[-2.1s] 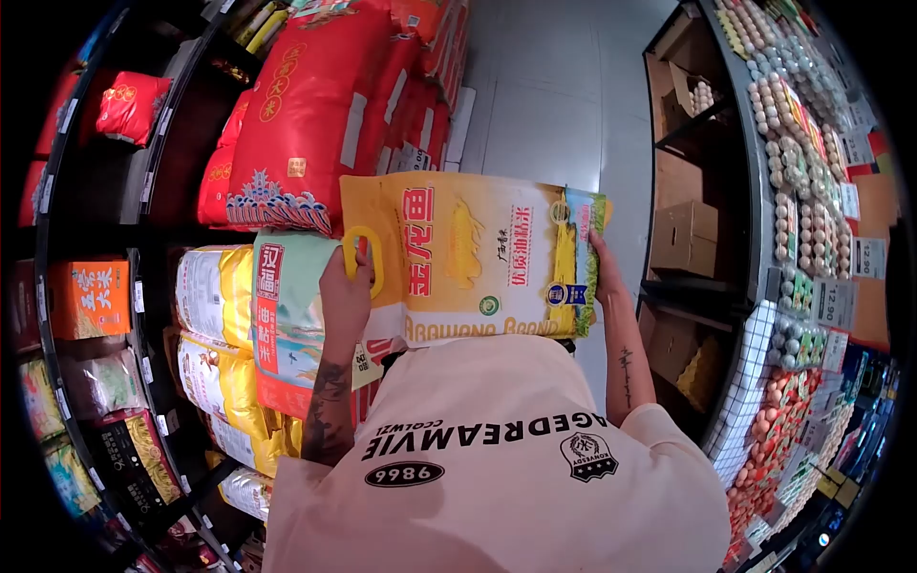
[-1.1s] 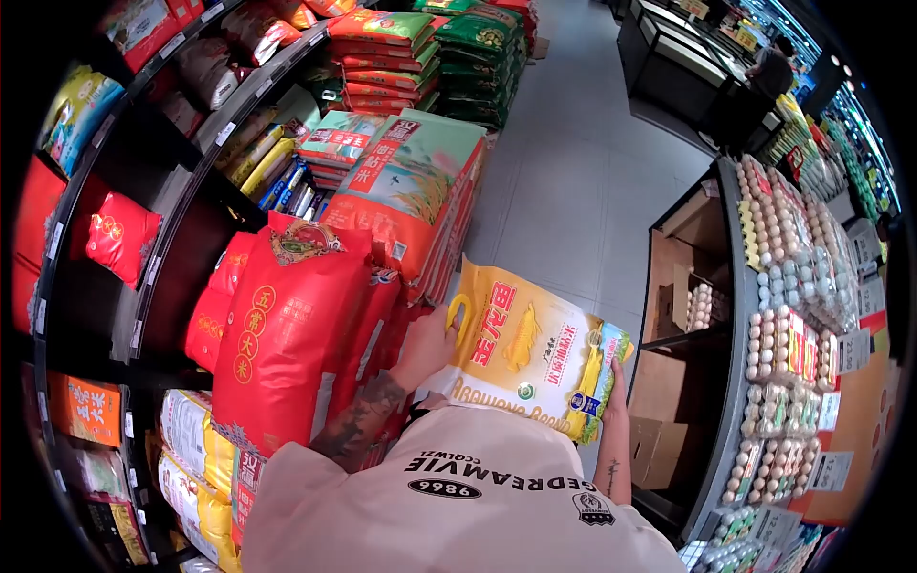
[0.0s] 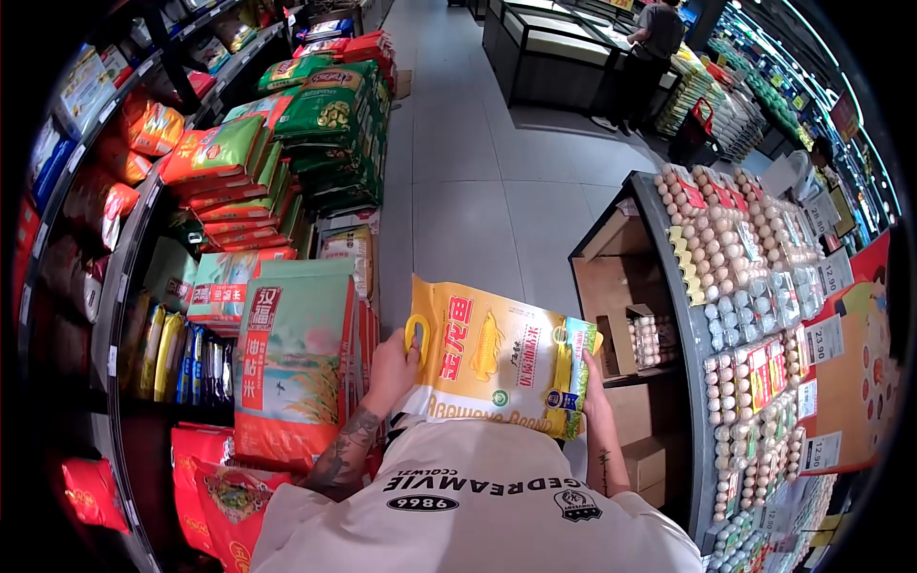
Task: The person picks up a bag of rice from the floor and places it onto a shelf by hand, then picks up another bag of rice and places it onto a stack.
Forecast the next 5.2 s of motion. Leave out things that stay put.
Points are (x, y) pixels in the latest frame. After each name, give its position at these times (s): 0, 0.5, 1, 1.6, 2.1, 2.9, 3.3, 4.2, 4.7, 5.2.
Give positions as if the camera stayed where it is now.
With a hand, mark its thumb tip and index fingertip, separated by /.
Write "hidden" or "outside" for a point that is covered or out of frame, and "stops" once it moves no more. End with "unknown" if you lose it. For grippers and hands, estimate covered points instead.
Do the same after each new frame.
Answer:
yellow and white Arawana rice bag: (499, 355) (433, 280) (361, 227) (363, 284) (355, 336) (351, 277) (362, 237) (373, 135) (401, 96) (423, 70)
left hand: (415, 344)/(409, 344) (357, 271)/(354, 271) (310, 260)/(305, 263) (385, 340)/(383, 346) (384, 403)/(380, 410) (329, 340)/(324, 345) (346, 292)/(338, 298) (325, 147)/(321, 149) (357, 97)/(354, 99) (384, 65)/(382, 65)
right hand: (586, 348)/(566, 349) (521, 262)/(507, 271) (407, 171)/(398, 186) (325, 232)/(330, 250) (315, 271)/(322, 289) (350, 210)/(352, 232) (359, 185)/(360, 205) (422, 110)/(413, 122) (444, 85)/(436, 94) (462, 68)/(454, 76)

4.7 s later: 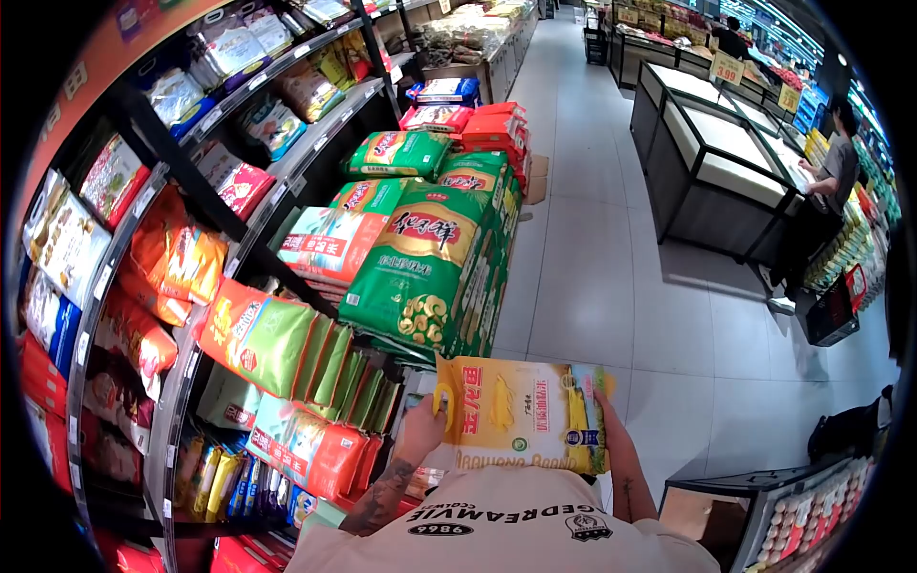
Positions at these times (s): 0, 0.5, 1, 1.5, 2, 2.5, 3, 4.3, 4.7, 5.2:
yellow and white Arawana rice bag: (519, 414) (570, 324) (575, 224) (564, 181) (580, 145) (591, 118) (582, 99) (571, 63) (552, 59) (526, 54)
left hand: (442, 407)/(436, 405) (504, 305)/(499, 304) (522, 200)/(518, 200) (519, 163)/(515, 164) (540, 132)/(536, 133) (557, 105)/(554, 105) (552, 88)/(550, 88) (548, 57)/(546, 58) (530, 55)/(529, 56) (516, 53)/(515, 54)
right hand: (598, 388)/(579, 394) (635, 318)/(619, 324) (637, 236)/(623, 243) (617, 185)/(606, 193) (621, 149)/(612, 157) (630, 126)/(621, 132) (616, 105)/(609, 111) (597, 66)/(592, 70) (573, 59)/(569, 64) (529, 51)/(529, 57)

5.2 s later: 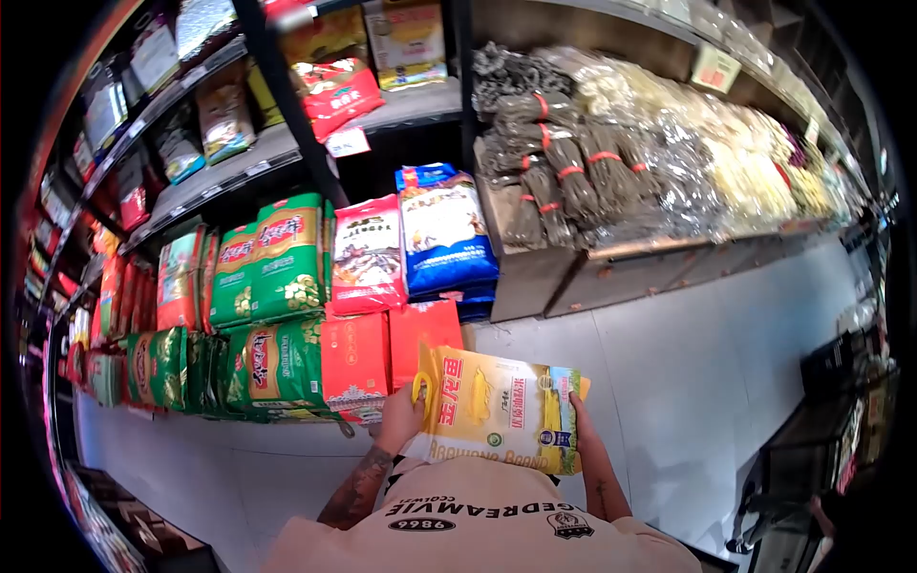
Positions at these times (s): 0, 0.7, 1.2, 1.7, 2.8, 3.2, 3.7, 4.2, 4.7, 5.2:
yellow and white Arawana rice bag: (499, 408) (391, 157) outside outside outside outside outside outside stops
left hand: (421, 395)/(418, 390) (305, 97)/(304, 91) outside outside outside (410, 65)/(408, 52) (412, 428)/(418, 434) (443, 435)/(449, 437) (392, 457)/(398, 458) (357, 525)/(362, 525)
right hand: (573, 393)/(555, 396) (509, 161)/(482, 153) (491, 20)/(464, 12) outside outside outside outside (427, 312)/(429, 322) (333, 221)/(331, 220) (335, 487)/(340, 484)

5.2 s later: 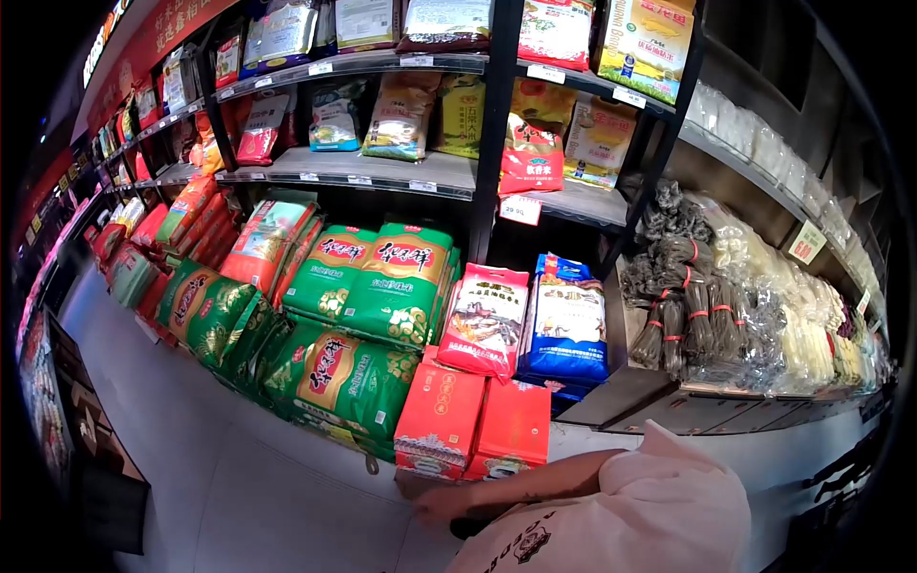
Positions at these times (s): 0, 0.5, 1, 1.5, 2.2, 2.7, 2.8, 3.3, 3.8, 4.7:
left hand: (381, 566)/(387, 568) outside (283, 567)/(290, 568) (257, 538)/(262, 543) (170, 478)/(175, 485) (132, 424)/(135, 429) (129, 416)/(133, 421) (96, 378)/(98, 382) (100, 375)/(101, 380) (73, 339)/(73, 341)
right hand: (433, 534)/(432, 531) (341, 504)/(344, 502) (210, 434)/(214, 437) (195, 426)/(200, 421) (186, 382)/(192, 380) (114, 329)/(117, 330) (121, 331)/(124, 332) (152, 322)/(156, 321) (114, 312)/(117, 312) (107, 301)/(109, 302)

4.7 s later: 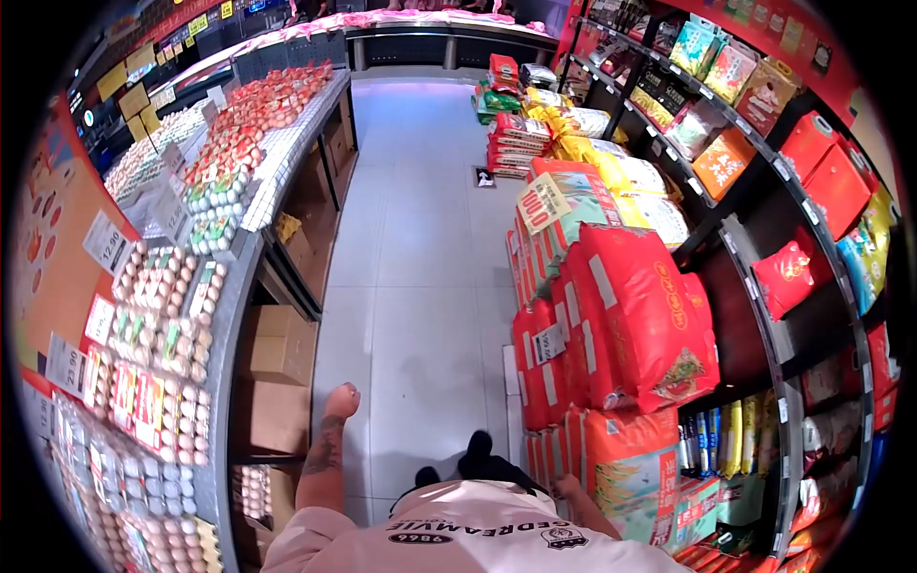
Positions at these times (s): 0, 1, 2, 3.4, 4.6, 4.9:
left hand: (359, 394)/(356, 393) (411, 293)/(407, 297) (404, 220)/(400, 225) (416, 132)/(413, 137) (417, 86)/(416, 89) (419, 79)/(418, 83)
right hand: (550, 481)/(550, 485) (562, 279)/(565, 281) (503, 163)/(504, 167) (498, 126)/(498, 130) (495, 97)/(496, 100) (482, 91)/(483, 94)

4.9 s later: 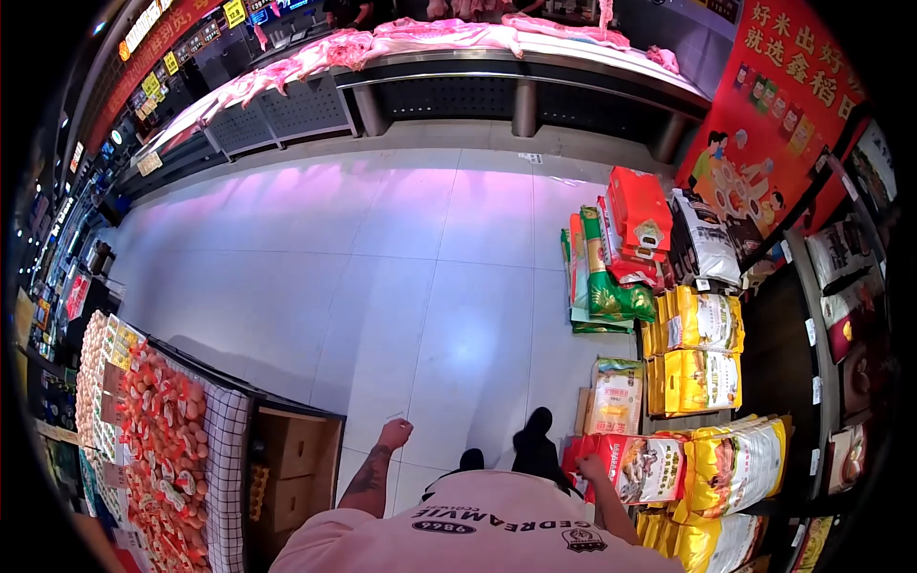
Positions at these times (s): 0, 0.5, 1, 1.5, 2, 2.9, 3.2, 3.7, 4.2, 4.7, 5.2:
red rice bag with gold lettering: (640, 209) (640, 209) (640, 209) (640, 209) (640, 209) (640, 209) (639, 209) (635, 225) (629, 234) (635, 231) (635, 255)
left hand: (411, 427)/(410, 430) (440, 420)/(438, 427) (483, 329)/(477, 335) (631, 95)/(644, 105) (714, 110)/(727, 124) (688, 172)/(690, 172) (637, 166)/(636, 162) (635, 175)/(626, 170) (629, 182)/(616, 185) (627, 183)/(624, 193) (629, 198)/(632, 210)
right hand: (577, 458)/(578, 465) (611, 374)/(613, 381) (637, 369)/(637, 375) (666, 309)/(663, 314) (653, 305)/(652, 311) (670, 250)/(668, 256) (657, 219)/(660, 224) (647, 233)/(651, 243) (667, 243)/(669, 250) (679, 225)/(673, 231) (676, 248)/(672, 260)

